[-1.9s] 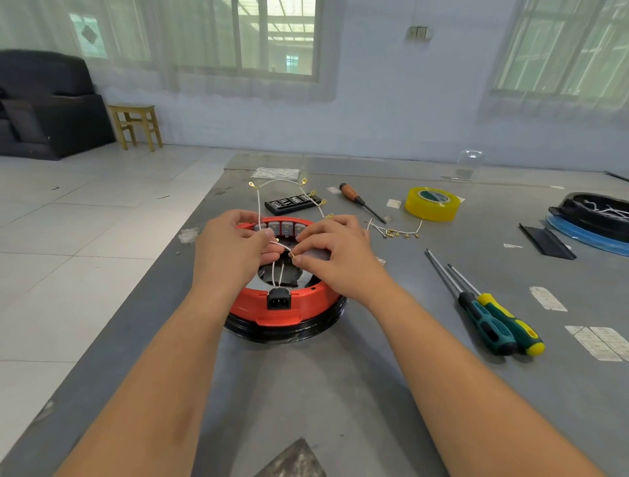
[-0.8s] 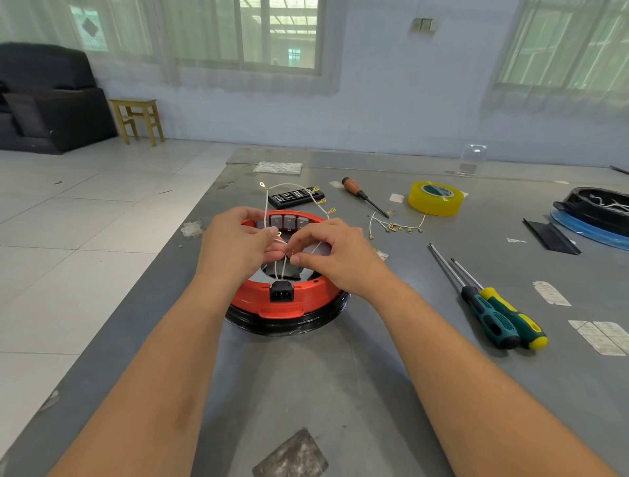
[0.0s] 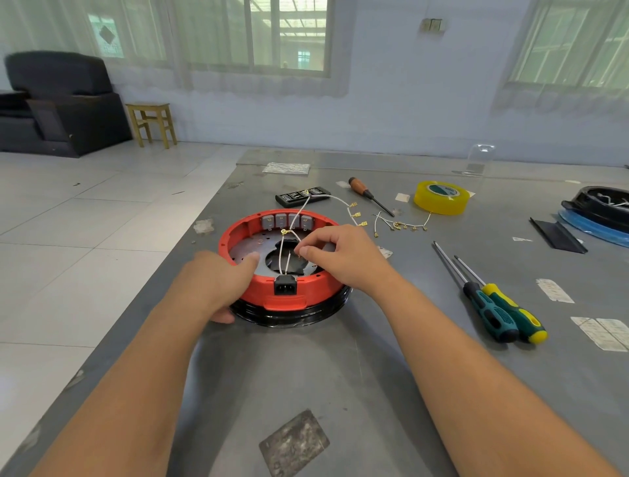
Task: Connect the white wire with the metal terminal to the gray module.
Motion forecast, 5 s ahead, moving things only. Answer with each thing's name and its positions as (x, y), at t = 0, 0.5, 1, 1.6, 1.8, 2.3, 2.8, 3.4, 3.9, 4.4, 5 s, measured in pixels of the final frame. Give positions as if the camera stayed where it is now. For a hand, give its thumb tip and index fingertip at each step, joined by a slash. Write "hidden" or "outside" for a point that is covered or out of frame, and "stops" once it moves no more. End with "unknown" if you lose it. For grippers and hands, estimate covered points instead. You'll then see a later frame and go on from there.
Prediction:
red and black round appliance housing: (285, 266) (291, 248) (300, 207) (304, 206) (304, 206) (303, 205) (304, 206) (315, 205) (317, 205) (319, 205) (306, 208)
white wire with brass terminals: (336, 198) (346, 175) (347, 164) (338, 183) (337, 182) (337, 183) (342, 186) (348, 190) (349, 188) (350, 190) (348, 194)
left hand: (255, 257)/(226, 279) (262, 258)/(241, 256) (278, 246)/(247, 225) (276, 250)/(238, 224) (275, 251)/(238, 226) (276, 252)/(237, 227) (276, 253)/(239, 226) (296, 274)/(265, 234) (300, 272)/(256, 233) (301, 273)/(254, 232) (284, 254)/(250, 243)
right hand: (305, 249)/(298, 251) (304, 241)/(304, 231) (313, 236)/(309, 232) (313, 254)/(312, 248) (311, 255)/(311, 248) (312, 254)/(311, 249) (313, 259)/(311, 255) (313, 256)/(314, 259) (317, 256)/(319, 263) (315, 257)/(318, 266) (326, 246)/(317, 244)

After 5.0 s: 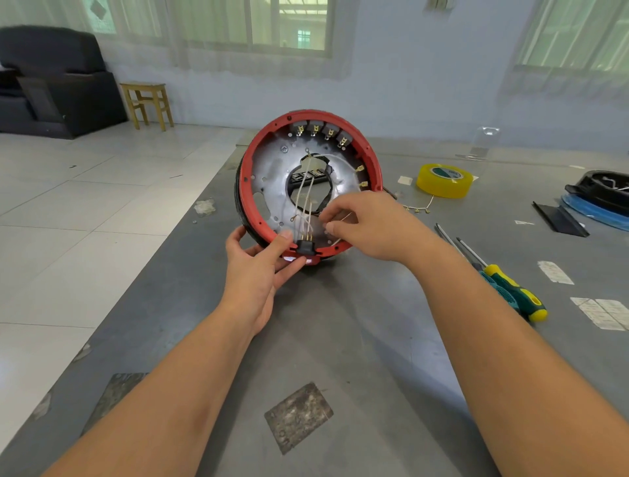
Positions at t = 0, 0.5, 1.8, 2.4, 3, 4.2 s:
red and black round appliance housing: (310, 186) (308, 198) (303, 185) (322, 192) (324, 197) (309, 176)
white wire with brass terminals: (353, 171) (357, 206) (271, 224) (321, 242) (368, 221) (356, 230)
left hand: (288, 232)/(253, 221) (276, 225)/(252, 226) (279, 228)/(264, 215) (281, 220)/(254, 209) (262, 201)/(252, 208) (303, 247)/(253, 200)
right hand: (330, 225)/(321, 222) (385, 198)/(398, 185) (333, 224)/(374, 207) (343, 225)/(348, 240) (381, 201)/(369, 214) (337, 231)/(332, 238)

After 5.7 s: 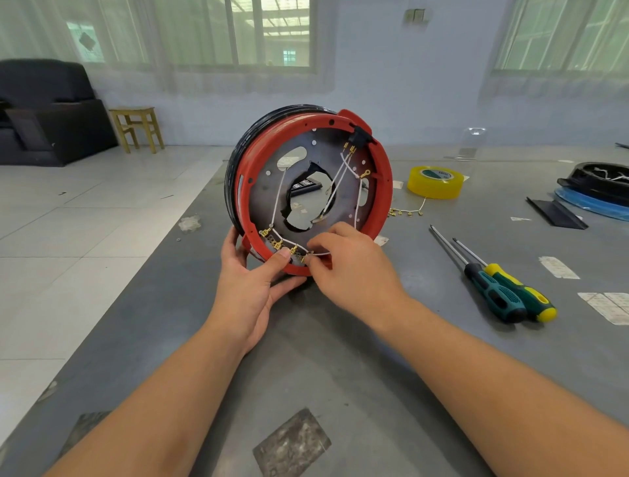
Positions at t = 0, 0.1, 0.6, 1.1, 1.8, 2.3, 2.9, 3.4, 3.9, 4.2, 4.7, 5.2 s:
red and black round appliance housing: (309, 190) (311, 190) (326, 192) (329, 192) (335, 193) (331, 192) (339, 194) (337, 194) (339, 193) stops
white wire with brass terminals: (323, 254) (324, 254) (316, 242) (315, 245) (316, 247) (315, 246) (309, 248) (313, 242) (312, 244) stops
left hand: (290, 252)/(256, 219) (291, 252)/(258, 218) (294, 253)/(266, 226) (295, 254)/(272, 226) (297, 253)/(271, 224) (295, 254)/(270, 225) (300, 254)/(279, 232) (299, 256)/(281, 239) stops
right hand: (310, 251)/(307, 243) (308, 254)/(304, 249) (322, 240)/(317, 244) (321, 239)/(316, 244) (319, 243)/(319, 248) (318, 244)/(317, 250) (312, 242)/(309, 243) (318, 236)/(318, 241) (317, 237)/(317, 241) (316, 239)/(315, 242) stops

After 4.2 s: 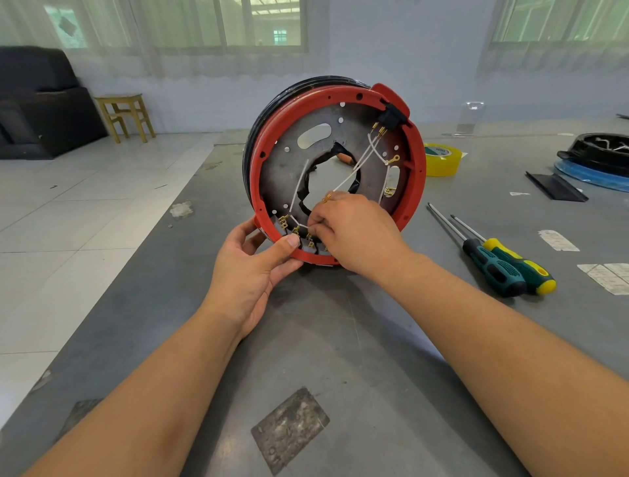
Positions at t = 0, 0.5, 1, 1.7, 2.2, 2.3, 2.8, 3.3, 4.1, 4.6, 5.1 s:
white wire with brass terminals: (306, 226) (303, 228) (303, 226) (305, 208) (303, 209) (303, 209) (299, 212) (299, 217) (299, 210) (304, 204) (305, 205)
left hand: (296, 239)/(274, 219) (296, 241)/(275, 220) (296, 239)/(273, 218) (302, 242)/(269, 205) (301, 244)/(270, 208) stops
right hand: (310, 219)/(309, 223) (307, 221)/(305, 227) (309, 221)/(306, 224) (306, 215)/(306, 221) (317, 216)/(314, 219) (316, 215)/(315, 218) (310, 213)/(310, 220) (304, 217)/(304, 226) (295, 211)/(300, 218) (300, 206)/(307, 216) (306, 206)/(309, 211)

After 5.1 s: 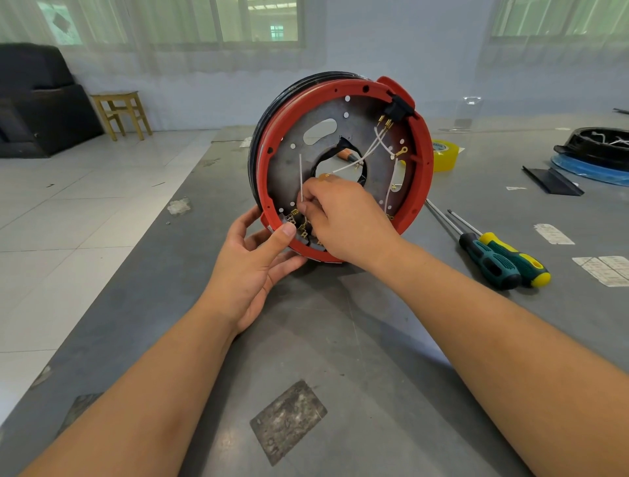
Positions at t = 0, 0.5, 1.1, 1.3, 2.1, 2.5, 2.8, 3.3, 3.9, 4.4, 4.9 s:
red and black round appliance housing: (340, 167) (342, 167) (340, 167) (342, 166) (344, 166) (332, 166) (333, 165) (319, 164) (312, 166) (309, 167) (303, 166)
white wire with brass terminals: (302, 201) (302, 200) (302, 200) (303, 200) (300, 201) (303, 217) (304, 216) (316, 221) (319, 222) (325, 220) (328, 221)
left hand: (291, 227)/(271, 206) (292, 228)/(262, 240) (294, 222)/(287, 245) (295, 222)/(289, 244) (294, 221)/(289, 243) (283, 221)/(283, 241) (283, 218)/(291, 240) (283, 217)/(301, 239) (284, 226)/(248, 177) (289, 240)/(282, 226) (282, 244)/(276, 234)
right hand: (303, 201)/(306, 206) (299, 201)/(304, 210) (298, 199)/(300, 208) (300, 199)/(301, 209) (302, 198)/(298, 206) (323, 215)/(300, 211) (322, 219)/(305, 208) (309, 252)/(322, 215) (317, 250)/(328, 232) (318, 247)/(329, 226) (333, 245)/(338, 227)

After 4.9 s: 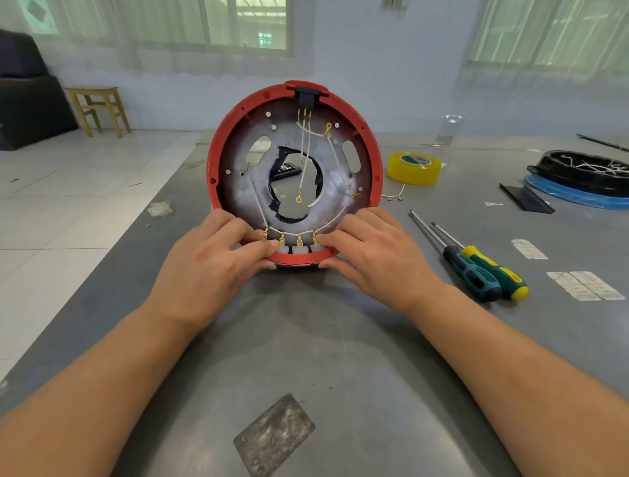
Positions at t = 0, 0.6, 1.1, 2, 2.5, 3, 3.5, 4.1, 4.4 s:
white wire with brass terminals: (318, 230) (301, 237) (298, 236) (295, 237) (295, 235) (293, 235) (291, 237) (302, 235) (302, 233)
left hand: (271, 252)/(265, 241) (269, 268)/(277, 225) (268, 266)/(277, 227) (266, 270)/(272, 230) (290, 268)/(274, 234) (289, 261)/(272, 232) (294, 263)/(267, 231) (268, 274)/(261, 239) (258, 270)/(254, 245)
right hand: (322, 254)/(327, 236) (320, 265)/(314, 226) (319, 263)/(310, 225) (317, 265)/(308, 229) (311, 265)/(304, 227) (309, 262)/(305, 229) (309, 262)/(304, 229) (307, 268)/(317, 239) (316, 265)/(315, 238)

